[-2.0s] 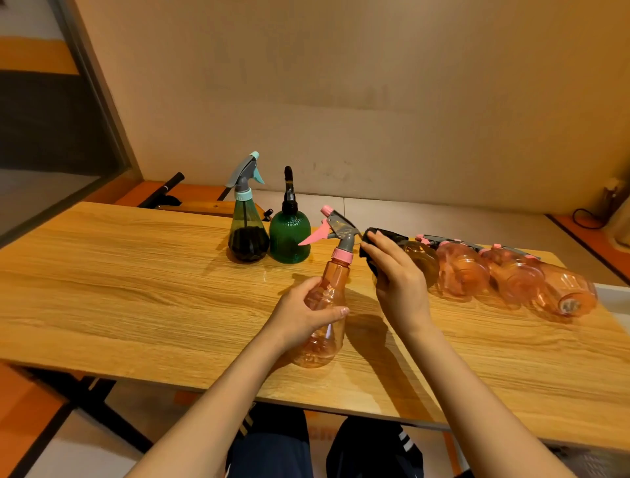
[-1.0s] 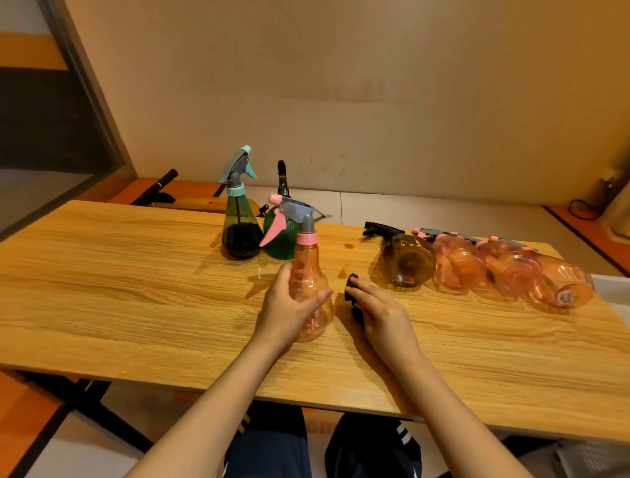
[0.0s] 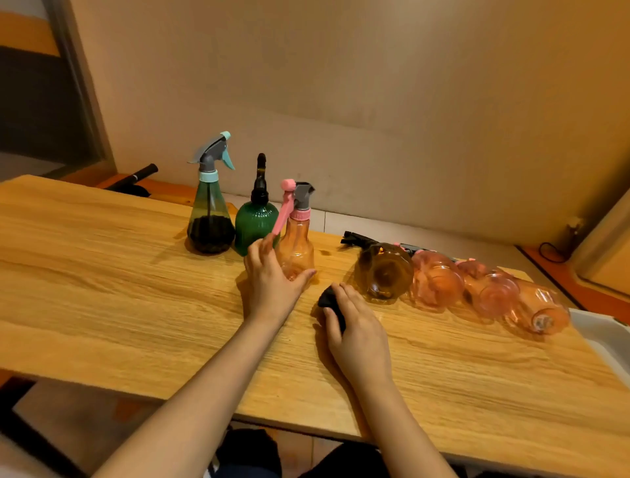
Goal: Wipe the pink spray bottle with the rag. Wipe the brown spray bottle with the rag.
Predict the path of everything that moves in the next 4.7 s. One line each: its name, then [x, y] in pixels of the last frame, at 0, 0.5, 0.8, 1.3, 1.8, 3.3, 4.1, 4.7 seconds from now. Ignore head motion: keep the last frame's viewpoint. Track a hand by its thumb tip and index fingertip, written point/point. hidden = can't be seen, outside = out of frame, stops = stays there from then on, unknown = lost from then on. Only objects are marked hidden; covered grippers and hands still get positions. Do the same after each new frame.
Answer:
pink spray bottle: [296, 244] [308, 233] stops
brown spray bottle: [381, 269] [381, 269] [381, 269] [381, 269] [387, 270] [367, 288] [359, 298] [356, 291]
dark rag: [331, 304] [326, 307] [325, 310] [360, 320] [390, 321] [402, 331] [406, 275] [377, 331]
left hand: [310, 269]/[272, 236] [318, 288]/[305, 246] [318, 279]/[304, 239] [324, 267]/[308, 230] [403, 264]/[376, 230] [370, 322]/[355, 271] [361, 305]/[345, 269] [356, 298]/[343, 267]
right hand: [327, 308]/[332, 287] [327, 313]/[326, 288] [330, 317]/[328, 292] [367, 326]/[365, 300] [388, 325]/[394, 304] [390, 326]/[403, 299] [398, 278]/[414, 247] [380, 345]/[377, 315]

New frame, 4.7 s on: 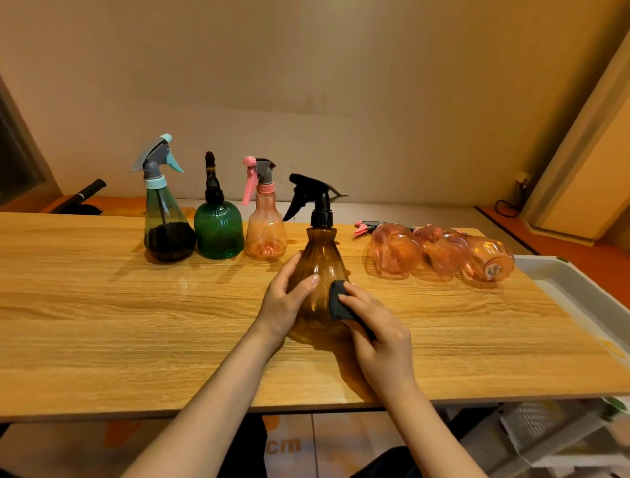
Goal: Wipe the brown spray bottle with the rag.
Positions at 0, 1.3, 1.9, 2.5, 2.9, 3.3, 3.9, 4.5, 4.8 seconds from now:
brown spray bottle: [321, 271] [326, 284] [318, 278] [322, 280] [324, 280] [322, 275] [316, 276] [315, 277] [323, 278]
dark rag: [344, 305] [364, 266] [338, 311] [359, 314] [354, 311] [352, 294] [346, 291] [353, 310] [352, 306]
left hand: [319, 278]/[307, 252] [328, 292]/[319, 260] [317, 280]/[322, 262] [321, 287]/[321, 261] [311, 281]/[314, 260] [332, 292]/[317, 260] [320, 280]/[320, 260] [316, 273]/[318, 264] [324, 281]/[310, 251]
right hand: [348, 317]/[341, 290] [366, 273]/[369, 245] [345, 327]/[336, 299] [356, 317]/[359, 288] [348, 322]/[352, 287] [348, 307]/[354, 275] [349, 306]/[344, 275] [356, 320]/[358, 286] [353, 321]/[353, 289]

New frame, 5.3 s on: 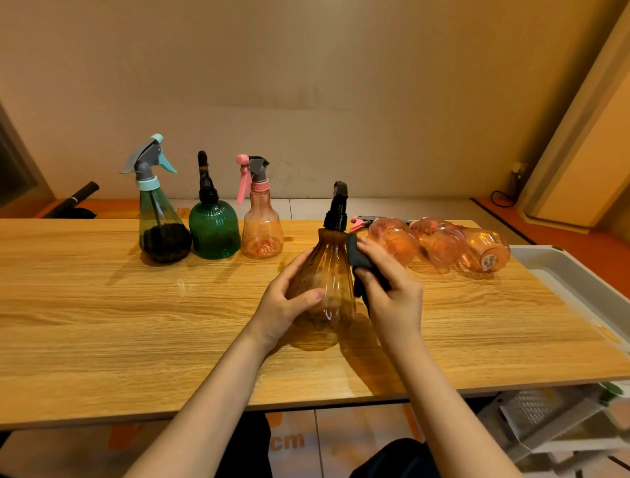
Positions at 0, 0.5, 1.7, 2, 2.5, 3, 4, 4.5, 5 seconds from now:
brown spray bottle: [327, 276] [316, 271] [313, 268] [321, 272] [322, 277] [318, 272] [312, 271] [322, 276] [323, 275]
dark rag: [359, 261] [344, 302] [354, 306] [358, 305] [351, 287] [344, 279] [346, 298] stops
left hand: [325, 293]/[315, 252] [313, 277]/[306, 248] [309, 274]/[309, 251] [310, 275]/[307, 254] [323, 290]/[315, 249] [315, 283]/[310, 250] [307, 275]/[308, 250] [307, 278]/[311, 255] [323, 290]/[321, 262]
right hand: [359, 271]/[361, 239] [346, 314]/[344, 283] [344, 317]/[349, 284] [349, 313]/[355, 282] [345, 296]/[354, 264] [342, 287]/[346, 258] [344, 306]/[350, 275] stops

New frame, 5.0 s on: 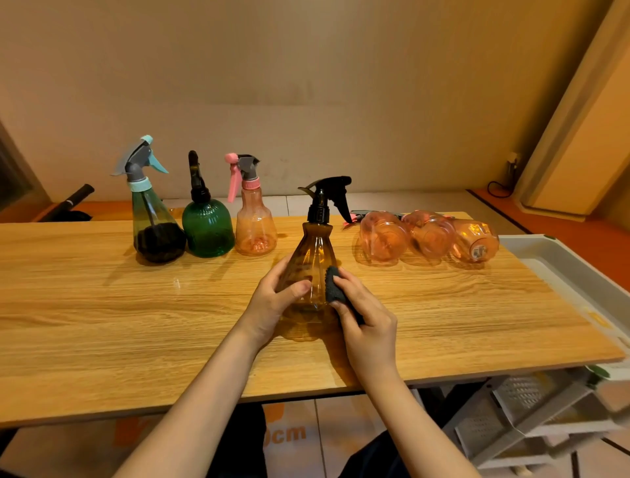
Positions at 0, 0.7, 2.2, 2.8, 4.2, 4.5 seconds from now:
dark rag: [337, 291] [336, 277] [342, 303] [348, 296] [350, 309] [346, 305]
left hand: [313, 284]/[312, 257] [308, 277]/[307, 252] [295, 255]/[294, 240] [321, 289]/[310, 246] [306, 287]/[302, 251] [313, 285]/[302, 249]
right hand: [335, 301]/[338, 272] [334, 289]/[337, 259] [331, 309]/[337, 282] [340, 303]/[347, 274] [339, 309]/[346, 282] [337, 312]/[341, 286]

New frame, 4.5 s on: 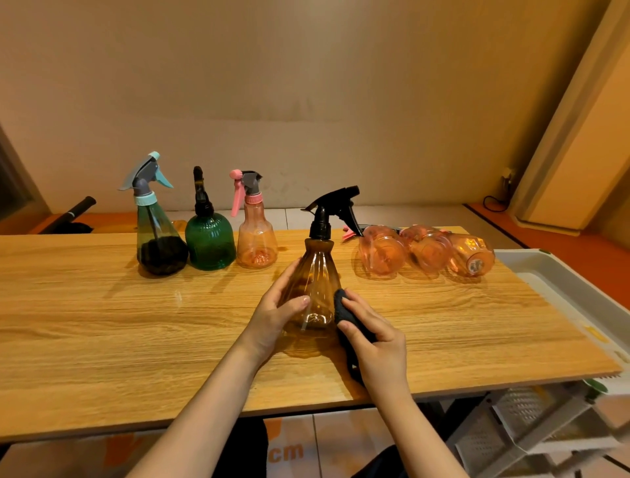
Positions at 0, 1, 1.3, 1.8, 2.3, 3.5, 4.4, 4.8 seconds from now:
dark rag: [346, 318] [347, 295] [348, 309] [330, 313] [341, 310] [345, 275] [345, 313] [341, 307]
left hand: [314, 298]/[303, 262] [315, 307]/[310, 264] [308, 296]/[306, 264] [286, 285]/[303, 271] [292, 282]/[301, 267] [316, 307]/[307, 267] [306, 295]/[302, 268] [316, 303]/[306, 263]
right hand: [337, 324]/[342, 299] [339, 303]/[344, 278] [339, 313]/[344, 288] [328, 322]/[331, 293] [336, 317]/[343, 287] [342, 282]/[349, 254] [336, 317]/[340, 292] [334, 318]/[340, 288]

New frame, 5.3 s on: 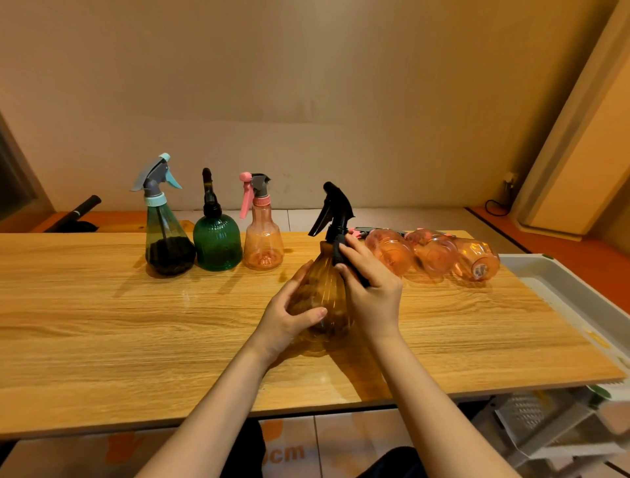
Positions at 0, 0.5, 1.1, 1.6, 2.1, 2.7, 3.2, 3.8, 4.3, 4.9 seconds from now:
brown spray bottle: [322, 287] [322, 285] [313, 281] [313, 283] [319, 284] [323, 289] [316, 288] [308, 284] [316, 285] [321, 292]
dark rag: [344, 257] [346, 308] [341, 317] [350, 315] [349, 314] [347, 264] [348, 305] [340, 311] [349, 310] [345, 260]
left hand: [328, 312]/[317, 267] [322, 303]/[313, 263] [311, 299]/[308, 266] [313, 297]/[316, 272] [326, 298]/[317, 273] [326, 313]/[318, 270] [314, 298]/[313, 270] [298, 289]/[307, 271] [318, 294]/[316, 272] [326, 315]/[318, 273]
right hand: [339, 265]/[345, 241] [342, 317]/[346, 287] [339, 327]/[340, 297] [345, 320]/[352, 290] [348, 322]/[352, 291] [344, 272]/[347, 247] [345, 315]/[349, 286] [339, 321]/[341, 291] [345, 318]/[351, 289] [342, 266]/[348, 238]

